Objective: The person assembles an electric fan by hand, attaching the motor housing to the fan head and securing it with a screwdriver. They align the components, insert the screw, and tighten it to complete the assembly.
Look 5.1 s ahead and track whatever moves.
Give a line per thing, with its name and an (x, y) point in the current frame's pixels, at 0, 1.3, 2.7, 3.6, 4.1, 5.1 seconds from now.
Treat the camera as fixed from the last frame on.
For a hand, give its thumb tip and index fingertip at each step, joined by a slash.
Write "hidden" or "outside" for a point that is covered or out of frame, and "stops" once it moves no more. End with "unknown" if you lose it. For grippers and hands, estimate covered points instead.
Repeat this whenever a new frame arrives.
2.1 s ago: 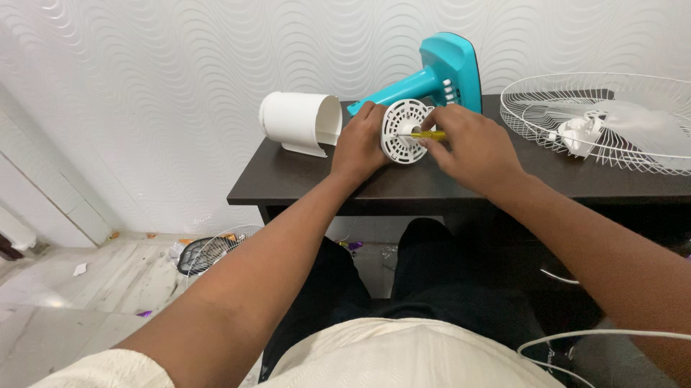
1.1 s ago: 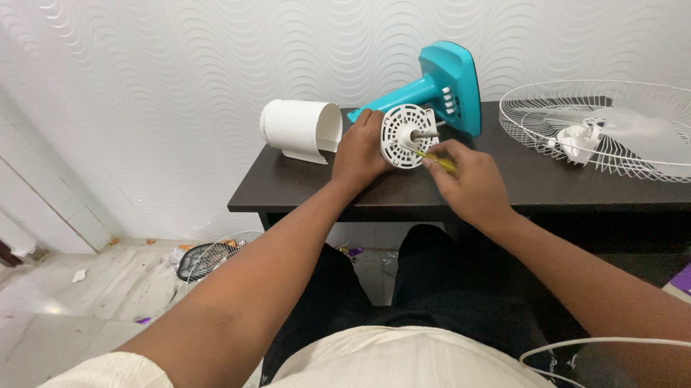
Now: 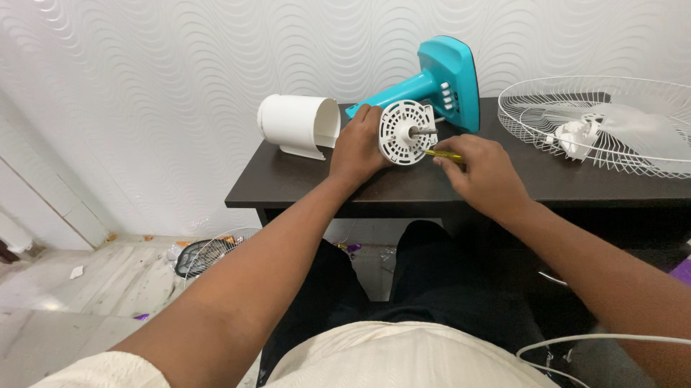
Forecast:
yellow screwdriver: (445, 155) (457, 123) (435, 123) (437, 125) (429, 124) (468, 135)
left hand: (402, 152)/(383, 119) (403, 146)/(386, 120) (403, 149)/(389, 122) (398, 148)/(390, 120) (402, 155)/(389, 123) (385, 153)/(393, 113)
right hand: (436, 161)/(438, 150) (465, 124)/(458, 121) (436, 114)/(451, 132) (438, 114)/(449, 128) (433, 120)/(448, 132) (476, 126)/(481, 145)

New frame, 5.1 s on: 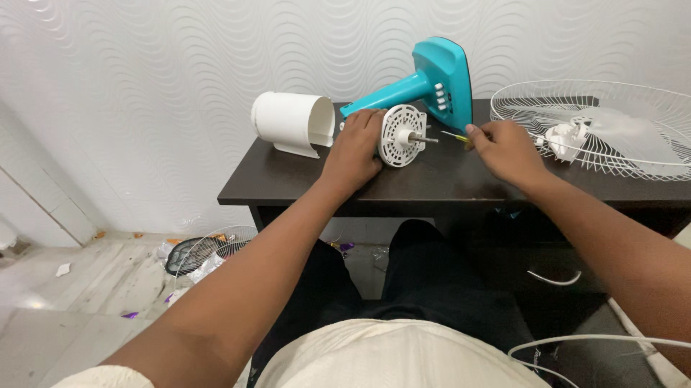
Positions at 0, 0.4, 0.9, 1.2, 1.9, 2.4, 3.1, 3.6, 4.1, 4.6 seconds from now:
yellow screwdriver: (461, 138) (464, 153) (463, 155) (462, 155) (473, 157) stops
fan motor with white vented plate and shaft: (401, 136) (399, 137) (399, 137) (399, 137) (399, 137) (401, 138) (386, 129) (400, 131) stops
white cylindrical motor housing: (293, 122) (293, 122) (293, 122) (293, 122) (310, 125) (317, 132) (312, 130) (309, 129) (311, 130) (324, 132)
left hand: (379, 155)/(387, 115) (442, 90)/(488, 47) unknown
right hand: (469, 129)/(474, 147) (467, 152)/(476, 146) (468, 154)/(475, 146) (470, 155)/(480, 148) (449, 157)/(464, 133) (401, 172)/(406, 107) (390, 165)/(404, 95) (401, 162)/(417, 95) (401, 163)/(416, 100) (401, 127)/(411, 91)

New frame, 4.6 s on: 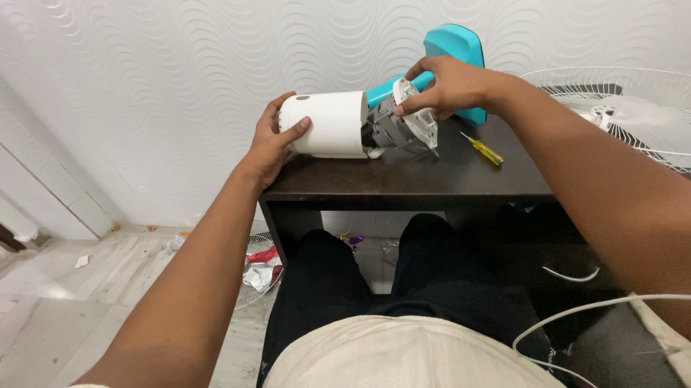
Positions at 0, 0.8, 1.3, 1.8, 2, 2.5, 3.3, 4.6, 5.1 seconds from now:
fan motor with white vented plate and shaft: (405, 120) (403, 119) (399, 115) (401, 111) (400, 110) (410, 95) (397, 89) (391, 79) (402, 93)
white cylindrical motor housing: (323, 124) (326, 124) (322, 122) (327, 122) (326, 124) (346, 119) (358, 120) (368, 117) (365, 121)
left hand: (310, 120)/(292, 95) (318, 125)/(295, 96) (315, 123)/(291, 94) (320, 128)/(292, 95) (325, 137)/(292, 95) (339, 152)/(312, 104) (366, 160)/(345, 91) (373, 160)/(352, 102) (369, 162)/(349, 96)
right hand: (402, 117)/(413, 79) (401, 119)/(413, 94) (412, 121)/(411, 91) (388, 135)/(415, 82) (388, 129)/(417, 86) (405, 104)/(425, 67) (393, 140)/(392, 46) (382, 122)/(392, 55) (391, 137)/(397, 61)

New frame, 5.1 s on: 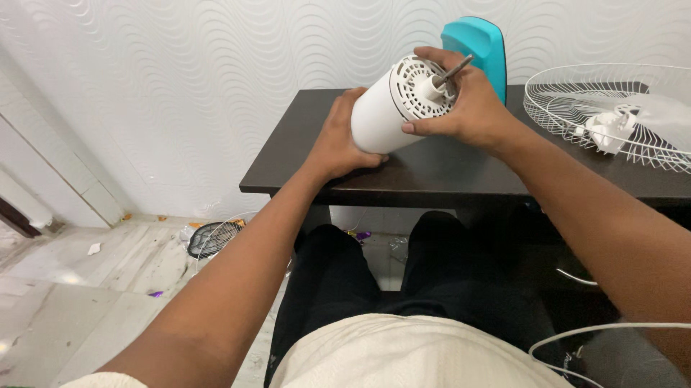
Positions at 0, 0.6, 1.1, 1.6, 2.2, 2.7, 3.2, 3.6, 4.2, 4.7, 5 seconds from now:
fan motor with white vented plate and shaft: (422, 88) (420, 90) (433, 97) (438, 99) (438, 91) (433, 104) (429, 106) (433, 106) (434, 113) (440, 112) (433, 95)
left hand: (384, 158)/(367, 90) (383, 160)/(368, 91) (385, 160)/(371, 91) (389, 156)/(375, 103) (393, 158)/(372, 95) (383, 155)/(365, 94) (383, 152)/(358, 90) (386, 153)/(362, 91) (384, 158)/(364, 96) (389, 152)/(357, 79) (381, 132)/(360, 89)
right hand: (410, 134)/(419, 55) (405, 132)/(417, 58) (419, 138)/(429, 61) (427, 146)/(431, 64) (430, 127)/(442, 54) (423, 136)/(424, 71) (405, 127)/(426, 85) (414, 134)/(425, 81) (421, 145)/(423, 82) (430, 137)/(419, 89) (418, 89)/(421, 84)

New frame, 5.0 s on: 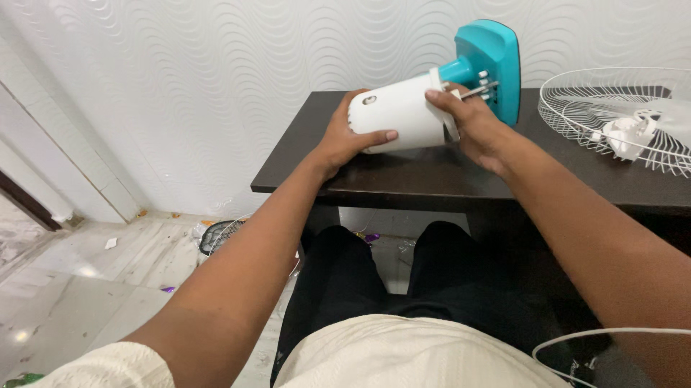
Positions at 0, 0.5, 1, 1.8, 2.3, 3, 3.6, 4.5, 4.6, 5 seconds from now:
fan motor with white vented plate and shaft: (445, 101) (427, 84) (442, 88) (443, 94) (446, 95) (446, 96) (455, 97) (441, 95) (439, 94) (436, 90)
white cylindrical motor housing: (397, 113) (385, 105) (392, 110) (392, 110) (395, 113) (405, 117) (404, 112) (399, 108) (397, 108) (392, 107)
left hand: (393, 137)/(372, 94) (348, 86)/(377, 112) (388, 145)/(368, 88) (394, 152)/(360, 90) (396, 156)/(366, 92) (404, 162)/(376, 102) (404, 157)/(379, 88) (386, 114)/(378, 110) (387, 113)/(375, 107) (389, 116)/(364, 101)
right hand: (431, 96)/(433, 90) (410, 84)/(422, 61) (421, 126)/(429, 53) (424, 125)/(438, 65) (435, 130)/(442, 62) (444, 117)/(452, 62) (458, 64)/(439, 81) (445, 57)/(429, 67) (446, 60)/(437, 69) (438, 66)/(425, 80)

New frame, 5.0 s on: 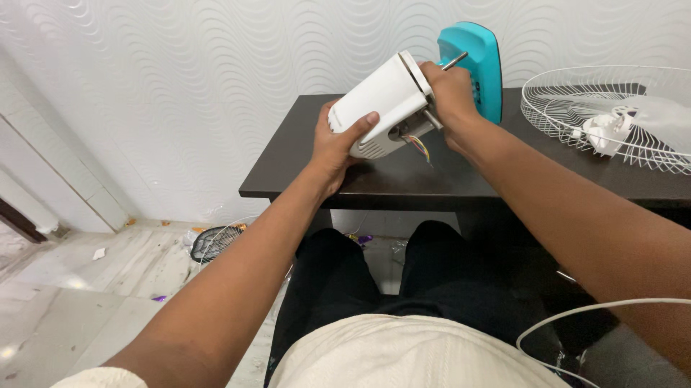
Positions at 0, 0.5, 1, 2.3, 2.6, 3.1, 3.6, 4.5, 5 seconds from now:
fan motor with white vented plate and shaft: (420, 88) (431, 104) (422, 99) (431, 109) (429, 113) (434, 113) (432, 113) (416, 83) (418, 87)
white cylindrical motor housing: (378, 107) (385, 109) (385, 119) (393, 120) (392, 120) (395, 122) (393, 123) (384, 119) (394, 123)
left hand: (374, 115)/(349, 101) (384, 149)/(354, 85) (378, 159)/(360, 90) (376, 158)/(371, 94) (378, 161)/(367, 93) (377, 165)/(372, 97) (375, 162)/(371, 98) (389, 161)/(355, 100) (398, 164)/(366, 107)
right hand: (421, 64)/(409, 78) (425, 79)/(407, 88) (417, 102)/(411, 83) (427, 95)/(406, 96) (426, 98)/(409, 88) (431, 96)/(410, 102) (430, 95)/(409, 99) (407, 103)/(410, 66) (412, 113)/(409, 67)

